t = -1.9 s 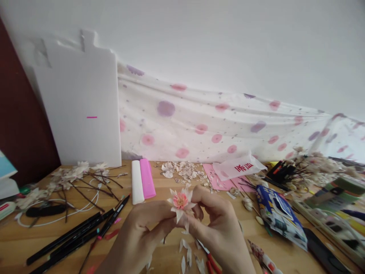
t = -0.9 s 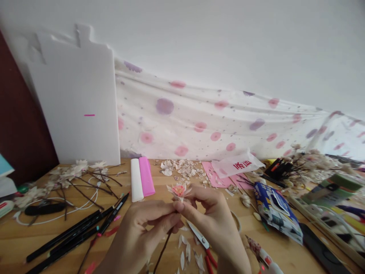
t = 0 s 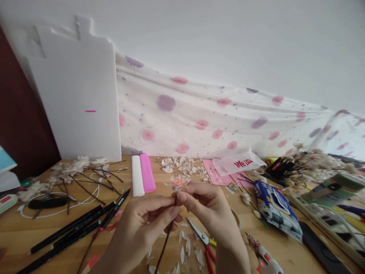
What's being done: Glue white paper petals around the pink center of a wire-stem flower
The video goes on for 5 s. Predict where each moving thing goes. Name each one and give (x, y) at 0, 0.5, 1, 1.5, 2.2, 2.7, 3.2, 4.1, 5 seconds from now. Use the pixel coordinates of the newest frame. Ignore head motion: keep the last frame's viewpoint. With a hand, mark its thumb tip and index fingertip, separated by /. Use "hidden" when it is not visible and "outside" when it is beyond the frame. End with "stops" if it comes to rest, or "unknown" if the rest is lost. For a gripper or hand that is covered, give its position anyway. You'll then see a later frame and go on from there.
pink and white paper flower on wire stem: (177, 191) (176, 191) (176, 190) (175, 190) (171, 188) (171, 186) (170, 186) (177, 192) (160, 179)
left hand: (181, 206)/(186, 214) (181, 206)/(181, 226) (180, 203)/(186, 212) (181, 204)/(186, 211) (177, 200)/(182, 210) (176, 200)/(181, 198) (175, 198)/(182, 204) (177, 207)/(177, 232) (161, 192)/(166, 195)
right hand: (175, 193)/(173, 206) (175, 192)/(176, 206) (175, 190)/(175, 202) (174, 191)/(177, 205) (174, 186)/(173, 197) (172, 186)/(171, 196) (172, 186)/(170, 195) (168, 201)/(177, 207) (196, 172)/(188, 179)

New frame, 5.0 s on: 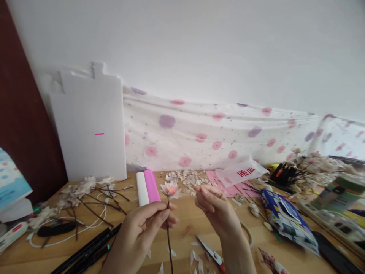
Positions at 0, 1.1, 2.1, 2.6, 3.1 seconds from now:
pink and white paper flower on wire stem: (169, 196) (160, 207) (145, 199) (157, 203) (167, 200)
left hand: (172, 208)/(176, 211) (170, 219)/(168, 223) (165, 211)/(157, 224) (170, 209)/(165, 238) (160, 207)/(162, 231)
right hand: (201, 187)/(194, 194) (179, 229)/(180, 234) (179, 220)/(184, 218) (172, 217)/(171, 218) (245, 211)/(237, 242)

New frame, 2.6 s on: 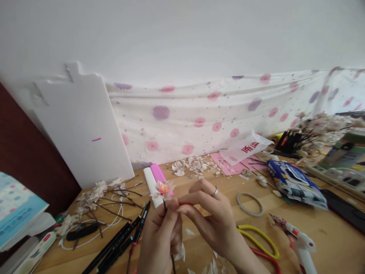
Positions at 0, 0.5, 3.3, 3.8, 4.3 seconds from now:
pink and white paper flower on wire stem: (164, 195) (172, 190) (195, 240) (196, 231) (206, 222)
white glue gun with red floral pattern: (298, 237) (298, 237) hidden outside outside
left hand: (175, 198)/(178, 224) (166, 198)/(172, 219) (181, 224)/(185, 258) (182, 223)/(190, 247) (209, 243)/(216, 251)
right hand: (179, 206)/(179, 206) (251, 187)/(246, 216) unknown

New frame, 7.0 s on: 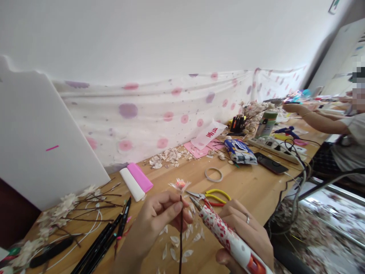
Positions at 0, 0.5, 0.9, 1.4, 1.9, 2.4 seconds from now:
pink and white paper flower on wire stem: (181, 191) (184, 196) (185, 196) stops
left hand: (186, 203)/(188, 209) (190, 209)/(190, 219) (191, 209)/(191, 219) (191, 211)/(190, 217) (189, 211)/(190, 219) (188, 210)/(189, 221)
right hand: (218, 263)/(217, 238) (220, 259)/(226, 244) (218, 255)/(223, 241) (214, 255)/(222, 238) (217, 256)/(223, 241) (209, 247)/(219, 239)

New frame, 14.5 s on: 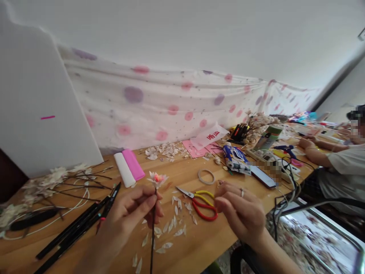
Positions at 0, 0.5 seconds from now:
pink and white paper flower on wire stem: (157, 185) (150, 190)
left hand: (163, 194)/(161, 201) (151, 204)/(155, 212)
right hand: (217, 195)/(221, 213) (214, 201)/(214, 202)

